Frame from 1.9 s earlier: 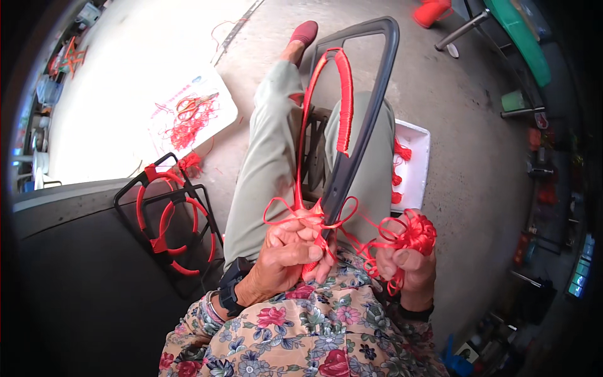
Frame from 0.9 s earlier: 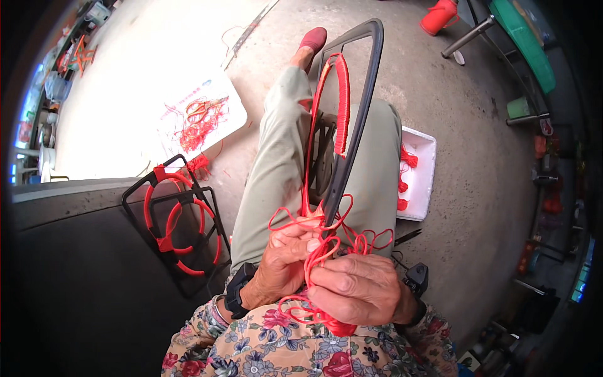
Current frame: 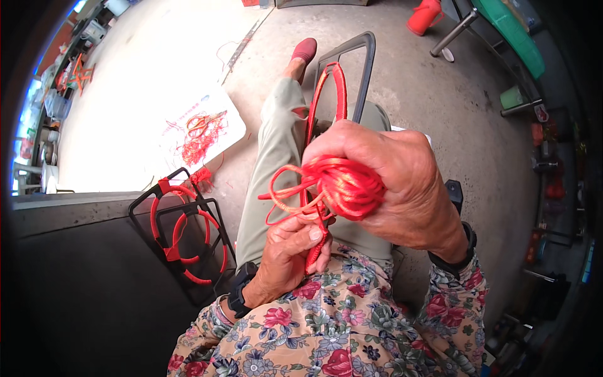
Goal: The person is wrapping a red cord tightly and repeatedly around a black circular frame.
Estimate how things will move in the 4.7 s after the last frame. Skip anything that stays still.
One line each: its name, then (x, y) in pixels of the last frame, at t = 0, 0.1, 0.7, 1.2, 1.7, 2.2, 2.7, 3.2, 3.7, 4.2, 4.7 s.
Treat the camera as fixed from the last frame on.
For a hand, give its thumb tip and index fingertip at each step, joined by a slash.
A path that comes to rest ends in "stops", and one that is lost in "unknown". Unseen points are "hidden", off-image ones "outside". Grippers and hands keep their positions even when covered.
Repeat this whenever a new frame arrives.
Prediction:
black frame with red-wrapped ring: (339, 108) (339, 108) (331, 116) (334, 161) (333, 164) (337, 164) (339, 164) (343, 165) (389, 165) (398, 168) (398, 169)
bundle of red cord: (347, 187) (327, 194) (302, 214) (450, 231) (498, 208) (447, 203) (412, 225) (416, 236) (439, 206) (442, 199) (455, 206)
left hand: (315, 232)/(327, 223) (314, 231)/(326, 224) (308, 240)/(318, 228) (312, 232)/(321, 219) (312, 232)/(320, 221) (315, 233)/(326, 222) (317, 233)/(326, 220) (323, 233)/(331, 218) (367, 217)/(373, 209) (378, 221)/(381, 211) (377, 203)/(381, 189)
right hand: (324, 198)/(318, 161) (313, 204)/(302, 165) (285, 232)/(277, 193) (414, 247)/(420, 216) (486, 207)/(490, 204) (436, 201)/(437, 201) (383, 236)/(389, 224) (373, 253)/(390, 228) (424, 210)/(424, 204) (425, 206)/(428, 196) (446, 202)/(443, 188)

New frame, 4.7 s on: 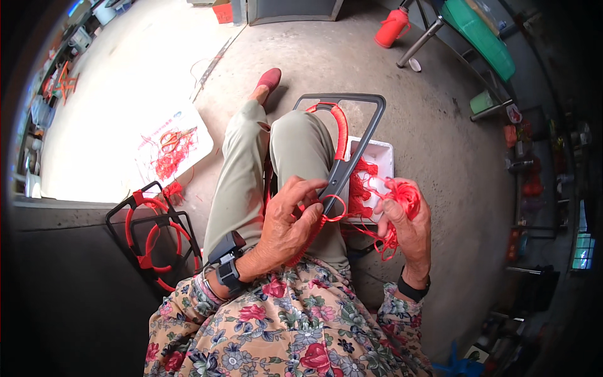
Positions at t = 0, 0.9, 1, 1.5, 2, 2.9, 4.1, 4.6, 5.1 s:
bundle of red cord: (401, 204) (380, 218) (383, 223) (327, 241) (315, 263) (472, 204) (336, 222) (302, 164) (467, 204)
left hand: (321, 205)/(324, 192) (341, 200)/(334, 205) (338, 192)/(335, 197) (314, 236)/(335, 222) (300, 251)/(319, 245) (304, 203)/(314, 196) (294, 237)/(300, 222) (283, 198)/(283, 183) (305, 227)/(300, 225)
right hand: (390, 200)/(389, 188) (384, 221)/(379, 193) (382, 228)/(381, 197) (317, 252)/(319, 221) (337, 219)/(330, 212) (479, 214)/(478, 204) (325, 230)/(331, 211) (332, 208)/(335, 195) (484, 205)/(481, 187)

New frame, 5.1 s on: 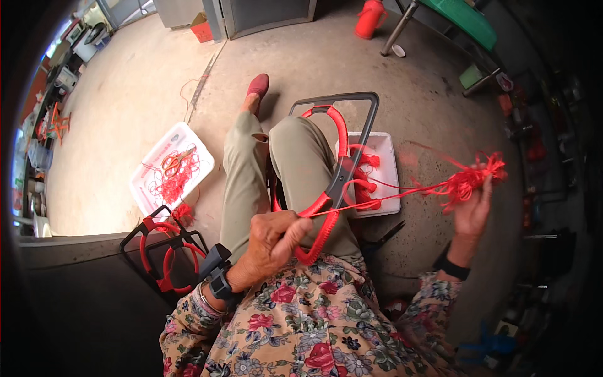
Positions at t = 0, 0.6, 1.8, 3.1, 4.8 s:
bundle of red cord: (469, 180) (349, 237) (312, 213) (366, 210) (318, 193)
left hand: (311, 228)/(307, 226) (304, 233)/(308, 203) (306, 228)/(309, 190) (328, 210)/(336, 221) (313, 218)/(307, 207)
right hand: (487, 178)/(481, 161) (342, 235)/(350, 233) (327, 219)/(322, 191) (370, 209)/(358, 216) (344, 225)/(341, 222)

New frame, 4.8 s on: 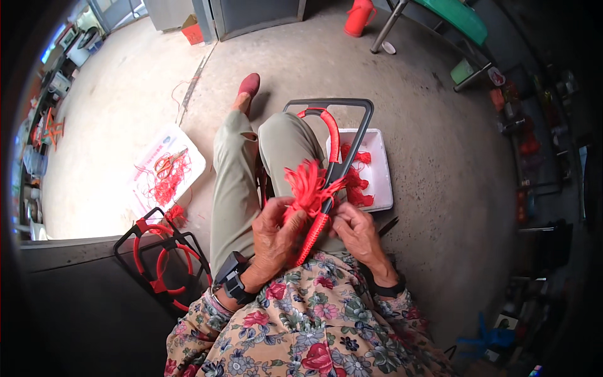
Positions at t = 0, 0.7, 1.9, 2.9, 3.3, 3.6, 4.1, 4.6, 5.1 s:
black frame with red-wrapped ring: (335, 172) (334, 178) (329, 176) (324, 172) stops
bundle of red cord: (307, 188) (338, 210) (391, 202) (373, 171) (387, 206) (343, 235) (317, 222) (293, 203) (316, 201)
left hand: (303, 214)/(296, 203) (315, 224)/(319, 228) (321, 214)/(327, 211) (327, 203)/(323, 195) (293, 204)/(295, 209) (298, 210)/(299, 216) (297, 219)/(290, 221) (287, 206)/(284, 216) (300, 200)/(297, 203)
right hand: (335, 221)/(332, 218) (355, 215)/(357, 202) (401, 197)/(380, 193) (384, 175)/(383, 160) (402, 217)/(400, 197) (339, 239)/(342, 223) (316, 221)/(312, 202) (339, 187)/(342, 171) (323, 216)/(320, 189)

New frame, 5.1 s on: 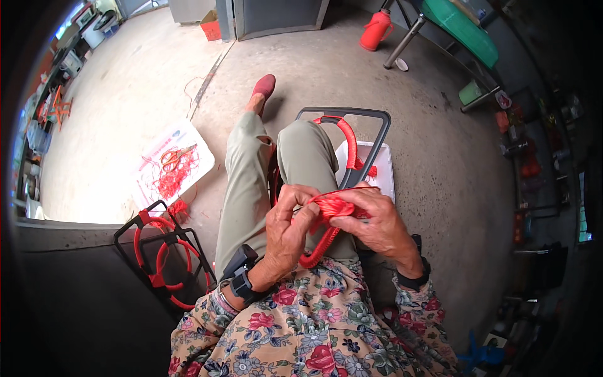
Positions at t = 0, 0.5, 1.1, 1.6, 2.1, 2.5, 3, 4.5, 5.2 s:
black frame with red-wrapped ring: (351, 177) (347, 180) (351, 184) (347, 188) (339, 194) (339, 194) (355, 188) (348, 195) (356, 189)
bundle of red cord: (331, 207) (483, 216) (376, 204) (364, 220) (406, 184) (327, 183) (334, 199) (385, 186) (446, 226)
left hand: (316, 205)/(312, 208) (318, 211)/(330, 220) (332, 213)/(339, 223) (330, 217)/(336, 228) (299, 214)/(298, 200) (307, 195)/(306, 190) (316, 239)/(320, 230) (338, 228)/(341, 232) (336, 226)/(343, 220)
right hand: (336, 223)/(336, 196) (500, 215)/(495, 213) (377, 207)/(367, 208) (357, 239)/(361, 242) (394, 198)/(402, 186) (362, 197)/(373, 178) (333, 240)/(332, 237) (407, 197)/(401, 183) (460, 223)/(451, 217)

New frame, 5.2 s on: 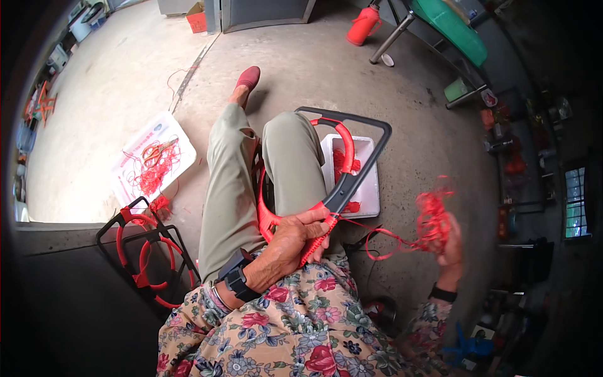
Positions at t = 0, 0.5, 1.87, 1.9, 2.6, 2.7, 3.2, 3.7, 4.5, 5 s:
bundle of red cord: (432, 221) (349, 218) (351, 201) (348, 193) (272, 158) (260, 147) (232, 103) (181, 108) (101, 89) (104, 96)
left hand: (324, 222)/(331, 216) (324, 222)/(329, 214) (327, 205)/(329, 176) (326, 201)/(324, 172) (259, 167)/(262, 161) (251, 158)/(252, 148) (203, 124)/(206, 104) (157, 136)/(154, 113) (80, 143)/(77, 117) (71, 163)/(66, 129)
right hand: (447, 218)/(438, 213) (361, 217)/(349, 216) (392, 195)/(366, 181) (405, 189)/(372, 176) (351, 220)/(348, 214) (345, 224)/(342, 219) (354, 219)/(356, 203) (347, 227)/(344, 221) (354, 218)/(354, 211) (320, 215)/(319, 206)

